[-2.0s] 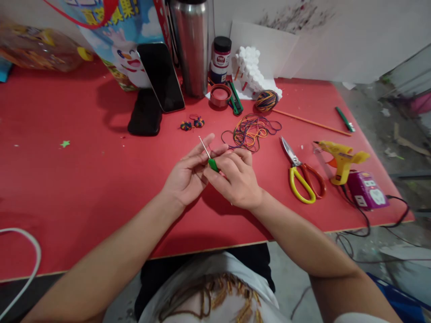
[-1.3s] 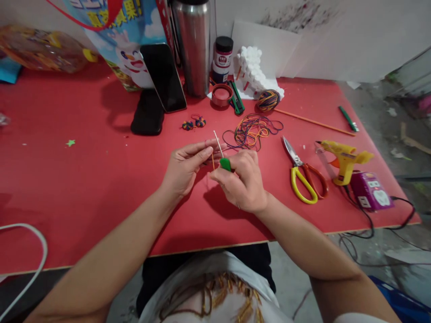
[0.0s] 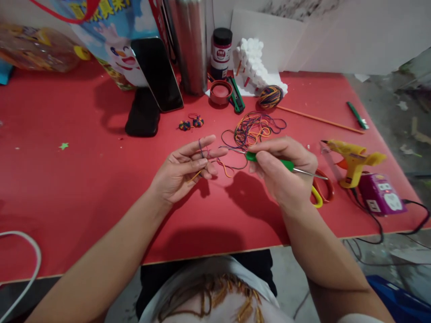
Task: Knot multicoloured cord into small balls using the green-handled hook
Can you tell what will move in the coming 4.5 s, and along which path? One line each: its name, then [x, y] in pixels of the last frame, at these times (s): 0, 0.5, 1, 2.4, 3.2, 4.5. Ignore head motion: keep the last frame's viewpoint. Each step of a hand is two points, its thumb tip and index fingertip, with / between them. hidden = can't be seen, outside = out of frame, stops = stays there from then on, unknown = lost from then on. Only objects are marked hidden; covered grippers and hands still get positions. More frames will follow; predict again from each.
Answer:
green-handled crochet hook: [269, 161] [260, 164] [256, 168] [251, 186] [236, 186] [249, 185]
left hand: [213, 163]/[214, 139] [217, 165]/[220, 143] [219, 168]/[221, 147] [212, 171]/[216, 144] [213, 175]/[212, 144] [211, 178]/[210, 146]
right hand: [254, 155]/[250, 149] [243, 155]/[238, 159] [235, 160]/[230, 164] [230, 177]/[224, 170] [224, 184]/[216, 173] [229, 182]/[224, 168]

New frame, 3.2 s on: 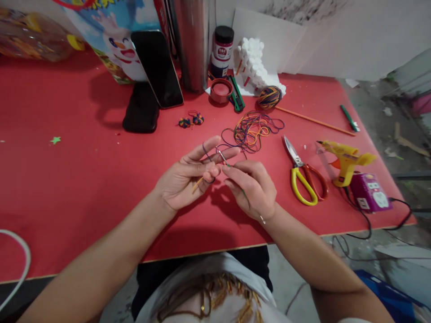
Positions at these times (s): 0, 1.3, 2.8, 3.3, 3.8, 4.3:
green-handled crochet hook: [239, 182] [252, 181] [255, 184] [261, 176] [258, 174] [254, 172]
left hand: [216, 172]/[216, 141] [215, 175]/[215, 142] [209, 169]/[209, 140] [212, 172]/[216, 146] [208, 174]/[213, 144] [211, 169]/[223, 147]
right hand: [227, 180]/[220, 169] [232, 179]/[228, 164] [238, 177]/[229, 167] [252, 166]/[239, 164] [249, 168]/[236, 163] [244, 162]/[232, 162]

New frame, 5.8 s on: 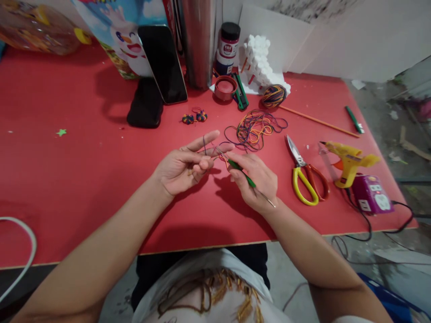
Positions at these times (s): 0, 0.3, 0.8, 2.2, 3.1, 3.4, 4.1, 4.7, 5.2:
green-handled crochet hook: [244, 174] [244, 174] [239, 180] [265, 169] [269, 167] [267, 174] [263, 171] [264, 164] [257, 163]
left hand: [204, 162]/[217, 132] [208, 163]/[219, 137] [209, 163]/[219, 128] [212, 174]/[229, 156] [209, 170]/[227, 148] [210, 167]/[224, 144] [208, 165]/[221, 140] [210, 170]/[225, 145] [210, 169]/[223, 143]
right hand: [231, 172]/[225, 156] [232, 174]/[224, 158] [226, 176]/[224, 153] [250, 168]/[241, 171] [252, 167]/[247, 165] [249, 167]/[240, 170] [248, 163]/[240, 160] [251, 159]/[244, 161] [252, 156]/[246, 159]

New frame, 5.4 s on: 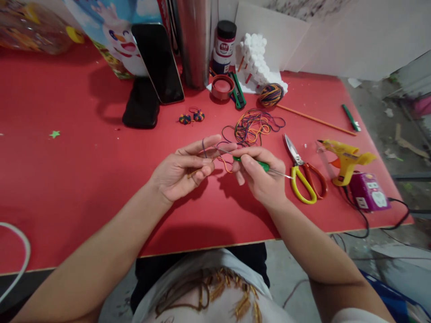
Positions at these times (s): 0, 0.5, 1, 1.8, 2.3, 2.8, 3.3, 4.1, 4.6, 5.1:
green-handled crochet hook: [252, 162] [246, 171] [251, 163] [259, 164] [266, 169] [259, 165] [254, 161] [255, 158] [253, 157] [263, 161]
multicoloured cord: [226, 147] [224, 147] [224, 146] [226, 151] [226, 156] [225, 154] [226, 152] stops
left hand: [209, 166]/[218, 139] [203, 162]/[212, 125] [203, 161]/[213, 128] [206, 173]/[224, 153] [210, 182]/[230, 170] [212, 182]/[228, 166] [214, 173]/[227, 150] [219, 165]/[228, 147] stops
right hand: [241, 158]/[234, 155] [235, 169]/[224, 161] [242, 164]/[236, 149] [250, 166]/[239, 157] [258, 173]/[246, 167] [257, 166]/[245, 162] [252, 159]/[241, 151] [252, 153]/[240, 150] [252, 149]/[239, 147] [256, 154]/[247, 153]

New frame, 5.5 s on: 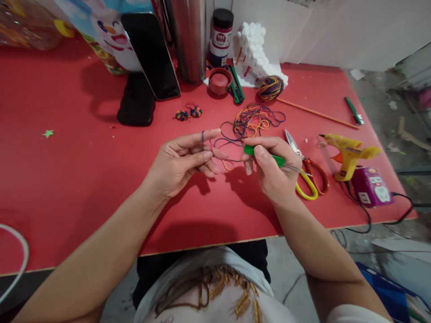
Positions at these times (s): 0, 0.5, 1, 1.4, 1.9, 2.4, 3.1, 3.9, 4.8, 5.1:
green-handled crochet hook: [265, 155] [265, 161] [260, 162] [261, 161] [256, 158] [262, 158] [265, 159] [260, 158] [243, 170] [243, 168]
left hand: [220, 155]/[222, 132] [223, 160]/[226, 135] [224, 161]/[226, 137] [226, 167]/[230, 146] [220, 162]/[227, 136] [222, 162]/[227, 138] [222, 163]/[227, 139] [221, 169]/[231, 146] [222, 160]/[223, 137] [222, 158]/[224, 138]
right hand: [256, 146]/[249, 142] [253, 153]/[244, 152] [249, 154]/[239, 153] [247, 155]/[241, 155] [249, 151]/[241, 148] [251, 151]/[244, 150] [253, 152]/[245, 151] [254, 152]/[247, 154] [231, 165]/[219, 153] [233, 163]/[222, 150]

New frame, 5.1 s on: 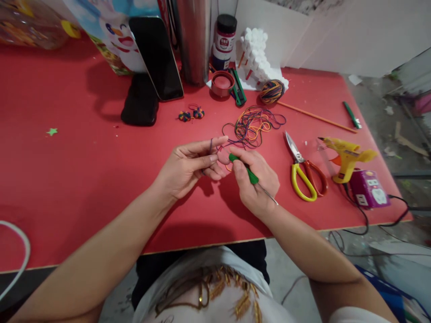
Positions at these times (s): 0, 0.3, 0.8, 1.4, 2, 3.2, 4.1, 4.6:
green-handled crochet hook: [245, 169] [248, 168] [249, 163] [255, 161] [264, 163] [250, 155] [251, 155] [254, 154]
left hand: [225, 159]/[227, 139] [217, 160]/[218, 139] [212, 155]/[213, 127] [207, 162]/[211, 134] [207, 155]/[217, 145] [227, 162]/[232, 145] [221, 160]/[230, 138] [221, 159]/[226, 131]
right hand: [235, 164]/[225, 151] [239, 165]/[228, 148] [243, 161]/[234, 145] [250, 160]/[239, 148] [261, 164]/[246, 154] [250, 148]/[235, 145] [249, 151]/[236, 146] [250, 146]/[238, 143]

